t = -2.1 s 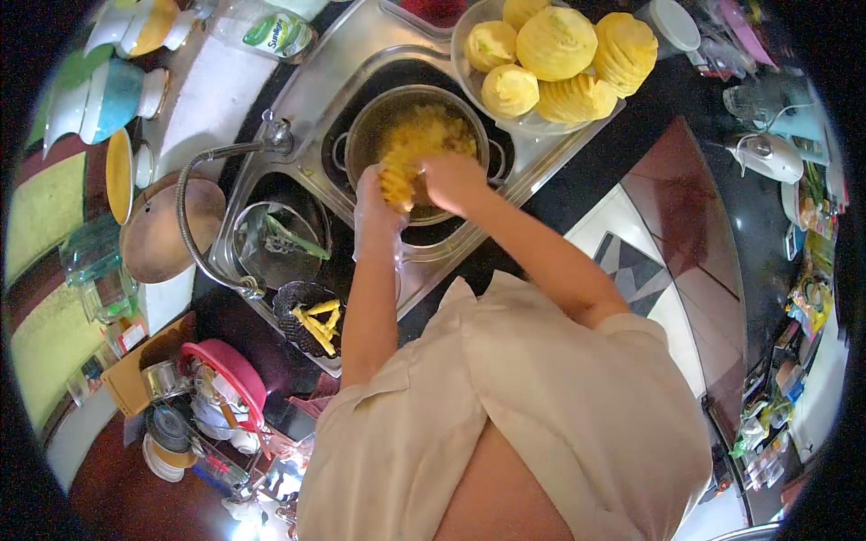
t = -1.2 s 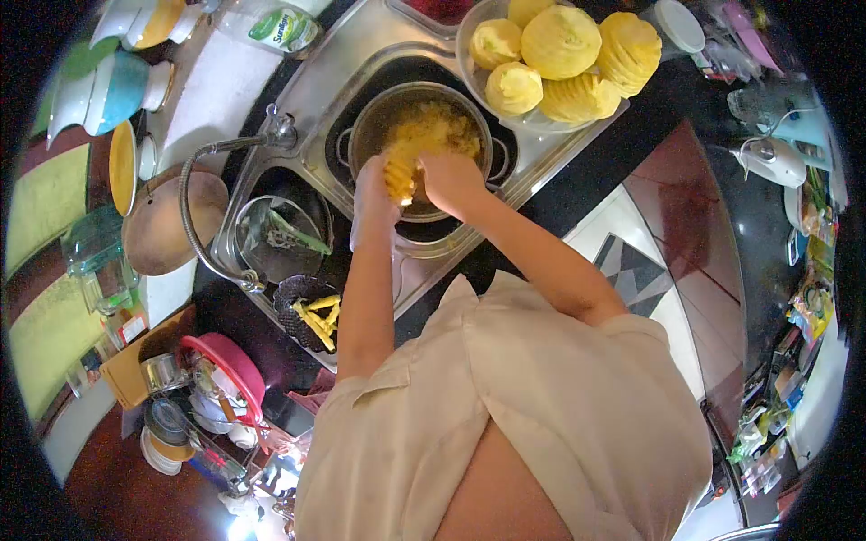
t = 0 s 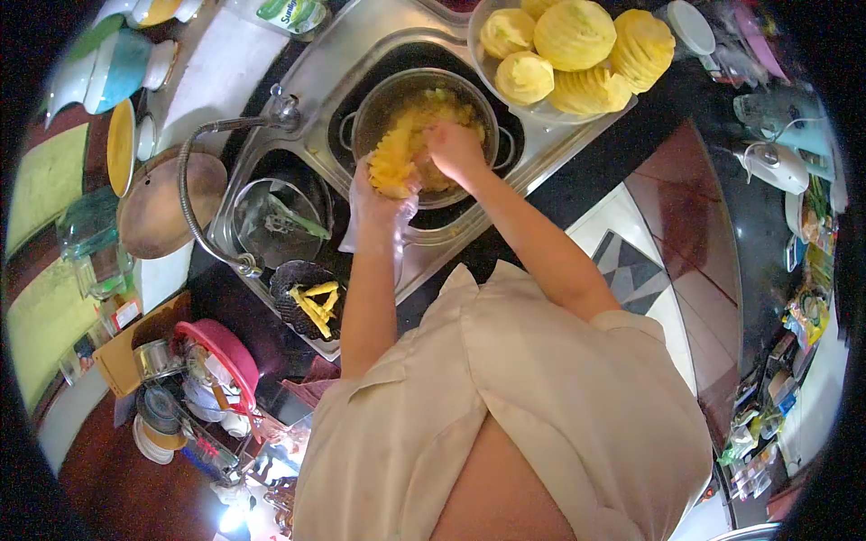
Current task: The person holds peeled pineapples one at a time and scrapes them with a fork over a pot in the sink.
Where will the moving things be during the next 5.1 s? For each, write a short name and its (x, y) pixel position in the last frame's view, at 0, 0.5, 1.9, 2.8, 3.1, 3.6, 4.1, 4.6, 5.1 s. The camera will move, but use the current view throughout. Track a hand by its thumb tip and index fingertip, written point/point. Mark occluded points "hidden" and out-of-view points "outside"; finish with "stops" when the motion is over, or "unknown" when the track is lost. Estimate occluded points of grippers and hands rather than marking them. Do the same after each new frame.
peeled yellow pineapple: (392, 165) (393, 163) (398, 181) (402, 184) (402, 187) (390, 174) (402, 178) (407, 180) (407, 185)
metal fork: (428, 151) (431, 143) (417, 125) (417, 124) (415, 128) (435, 118) (423, 118) (437, 112) (441, 108)
left hand: (370, 156)/(386, 147) (367, 152)/(382, 146) (380, 167)/(387, 163) (389, 169)/(397, 165) (382, 167)/(394, 163) (375, 162)/(390, 158) (382, 155)/(394, 152) (384, 164)/(399, 162) (388, 172)/(402, 171)
right hand: (427, 132)/(434, 135) (437, 136)/(450, 147) (385, 152)/(408, 146) (380, 153)/(401, 144) (380, 153)/(403, 145) (404, 137)/(427, 137) (387, 147)/(411, 142) (404, 139)/(425, 134) (405, 123)/(427, 121)

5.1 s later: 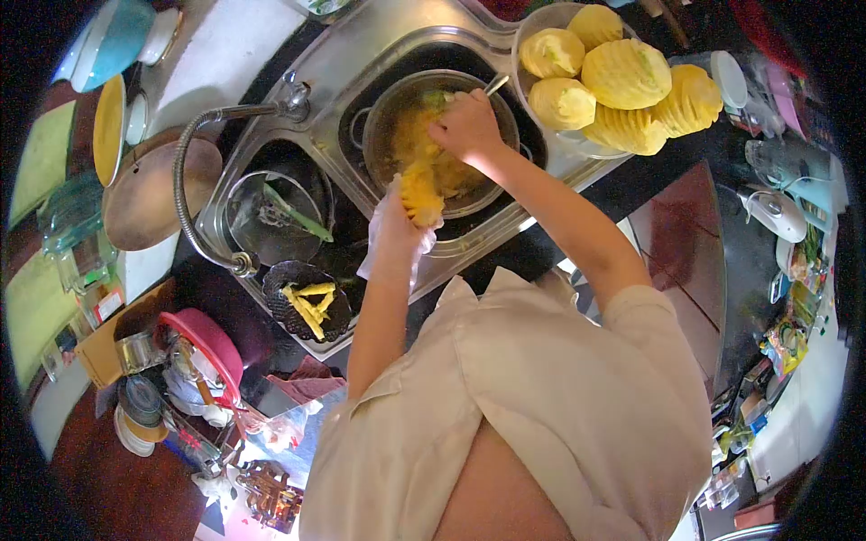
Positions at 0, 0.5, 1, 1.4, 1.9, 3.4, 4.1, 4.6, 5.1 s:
peeled yellow pineapple: (421, 193) (413, 186) (422, 185) (421, 188) (419, 191) (434, 169) (427, 166) stops
metal fork: (465, 116) (455, 133) (461, 126) (452, 134) (451, 132) (461, 154) (451, 162) (459, 137) (441, 172)
left hand: (402, 178)/(416, 178) (391, 165)/(409, 161) (400, 158)/(415, 159) (398, 160)/(411, 155) (397, 161)/(411, 158) (416, 146)/(428, 141) (417, 146)/(421, 139) (407, 145)/(419, 143) (408, 138)/(420, 137)
right hand: (426, 128)/(448, 128) (413, 156)/(438, 153) (421, 144)/(444, 148) (411, 149)/(435, 148) (409, 153)/(426, 153) (464, 155)/(460, 149) (452, 170)/(450, 166) (462, 148)/(459, 138) (455, 175)/(450, 170)

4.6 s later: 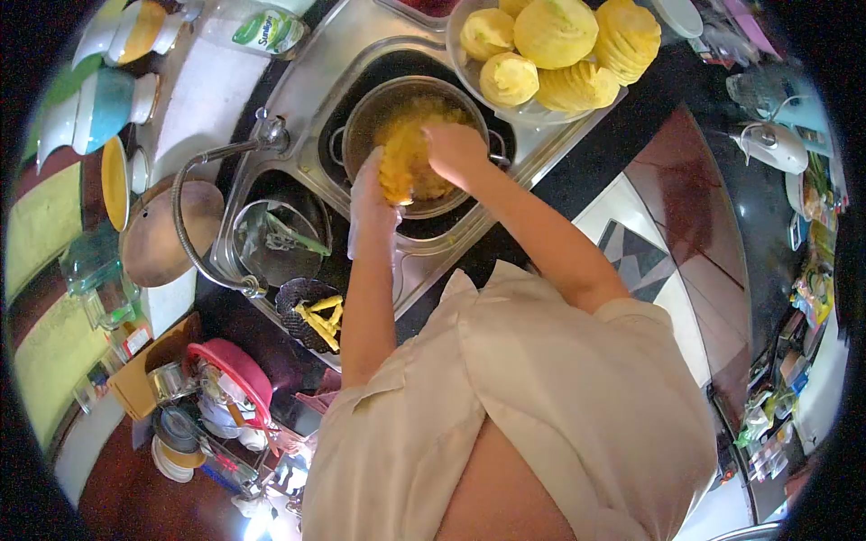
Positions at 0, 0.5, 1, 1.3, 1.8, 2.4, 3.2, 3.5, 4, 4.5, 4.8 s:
peeled yellow pineapple: (396, 173) (394, 173) (393, 167) (402, 169) (395, 167) (387, 188) stops
metal fork: (426, 137) (415, 172) (434, 154) (453, 186) (453, 152) (439, 147) (418, 126) (420, 124) (418, 131) (420, 123) (416, 134)
left hand: (378, 154)/(390, 150) (375, 147)/(389, 144) (365, 151)/(381, 147) (370, 156)/(394, 147) (368, 151)/(384, 147) (367, 167)/(382, 166) (369, 168)/(385, 167) (371, 165)/(388, 165) (367, 168)/(383, 168) stops
right hand: (430, 146)/(428, 138) (427, 173)/(423, 169) (434, 159)/(430, 158) (427, 159)/(423, 164) (448, 137)/(447, 150) (403, 163)/(424, 164) (385, 154)/(406, 149) (383, 149)/(404, 146) (382, 161)/(401, 152) (387, 147)/(401, 146) (380, 147)/(397, 145)

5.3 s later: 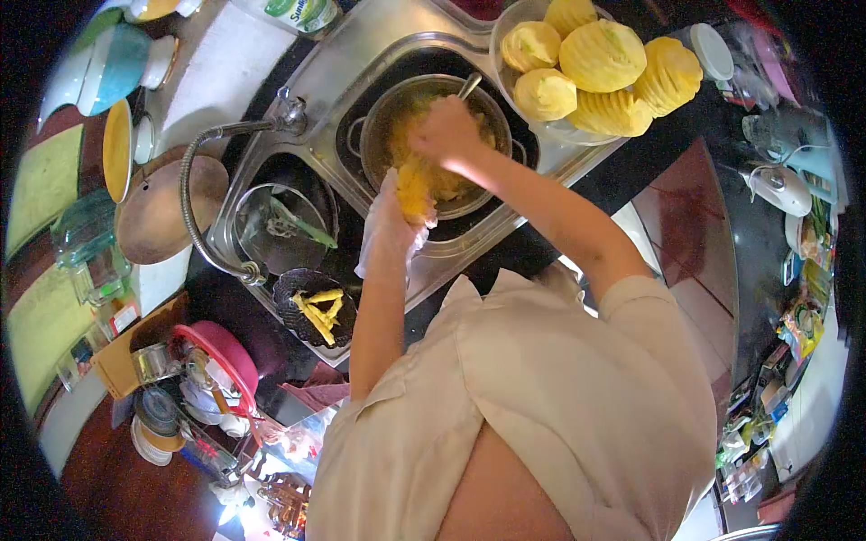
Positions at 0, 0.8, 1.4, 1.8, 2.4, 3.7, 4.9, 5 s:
peeled yellow pineapple: (414, 191) (411, 189) (419, 188) (417, 183) (401, 178) (405, 175) (414, 182) (417, 184)
metal fork: (451, 118) (442, 135) (452, 125) (457, 118) (428, 174) (461, 148) (433, 192) (434, 193)
left hand: (391, 171)/(413, 176) (395, 175)/(410, 174) (413, 199)/(415, 198) (428, 198)/(422, 190) (401, 186)/(410, 175) (391, 183)/(406, 176) (406, 185)/(418, 183) (407, 192)/(419, 194)
right hand: (411, 136)/(430, 139) (401, 159)/(421, 159) (412, 147)/(434, 146) (416, 136)/(436, 137) (417, 171)/(427, 174) (461, 149)/(465, 142) (431, 197)/(440, 194) (431, 199)/(438, 196)

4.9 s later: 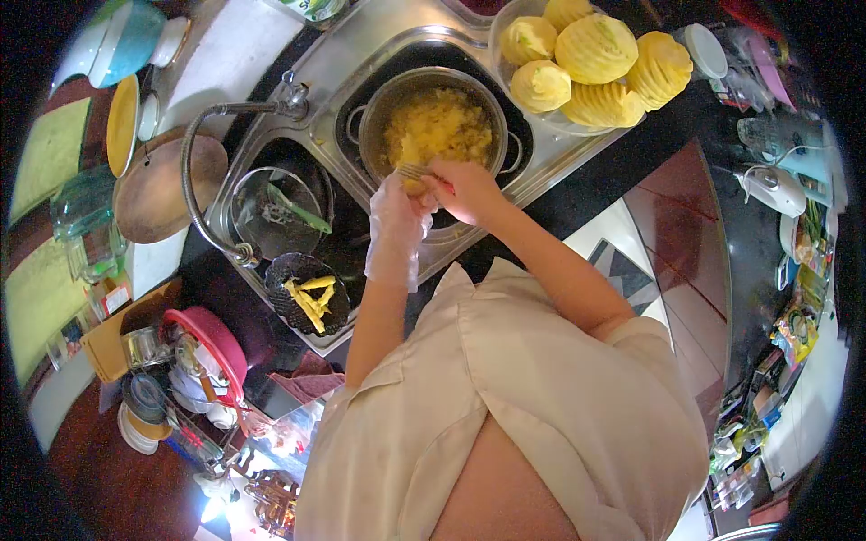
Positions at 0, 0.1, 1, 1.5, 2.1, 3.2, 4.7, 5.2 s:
metal fork: (429, 177) (430, 179) (445, 133) (441, 164) (432, 167) (435, 147) (425, 160) (446, 149)
left hand: (403, 170)/(414, 169) (403, 178)/(415, 180) (397, 175)/(409, 182) (390, 172)/(406, 171) (398, 163)/(414, 161) (396, 180)/(408, 180) (420, 201)/(419, 191) (394, 173)/(412, 170)
right hand: (426, 181)/(436, 180) (426, 184)/(434, 182) (440, 137)/(446, 137) (435, 168)/(447, 173) (428, 174)/(433, 177) (431, 151)/(433, 149) (422, 164)/(427, 162) (438, 151)/(439, 149)

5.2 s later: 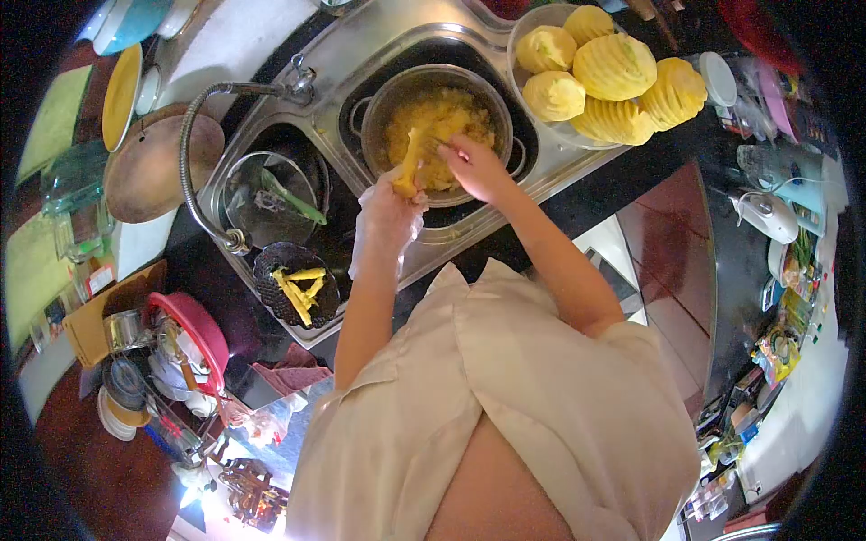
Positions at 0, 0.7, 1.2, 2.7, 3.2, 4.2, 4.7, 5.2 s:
peeled yellow pineapple: (409, 165) (420, 174) (417, 174) (417, 163) (414, 169) (418, 167) (416, 144) (430, 148)
metal fork: (452, 149) (422, 175) (434, 142) (447, 143) (434, 176) (458, 132) (457, 160) (463, 149)
left hand: (398, 169)/(416, 168) (414, 178)/(418, 183) (403, 178)/(416, 177) (422, 180)/(424, 190) (409, 172)/(423, 174) (395, 161)/(409, 171) (413, 134)/(428, 146) (428, 156)/(428, 162)
right hand: (444, 150)/(444, 148) (420, 183)/(425, 179) (432, 140)/(437, 140) (447, 149)/(444, 140) (425, 184)/(428, 181) (438, 151)/(442, 161) (442, 165)/(447, 180) (455, 151)/(458, 150)

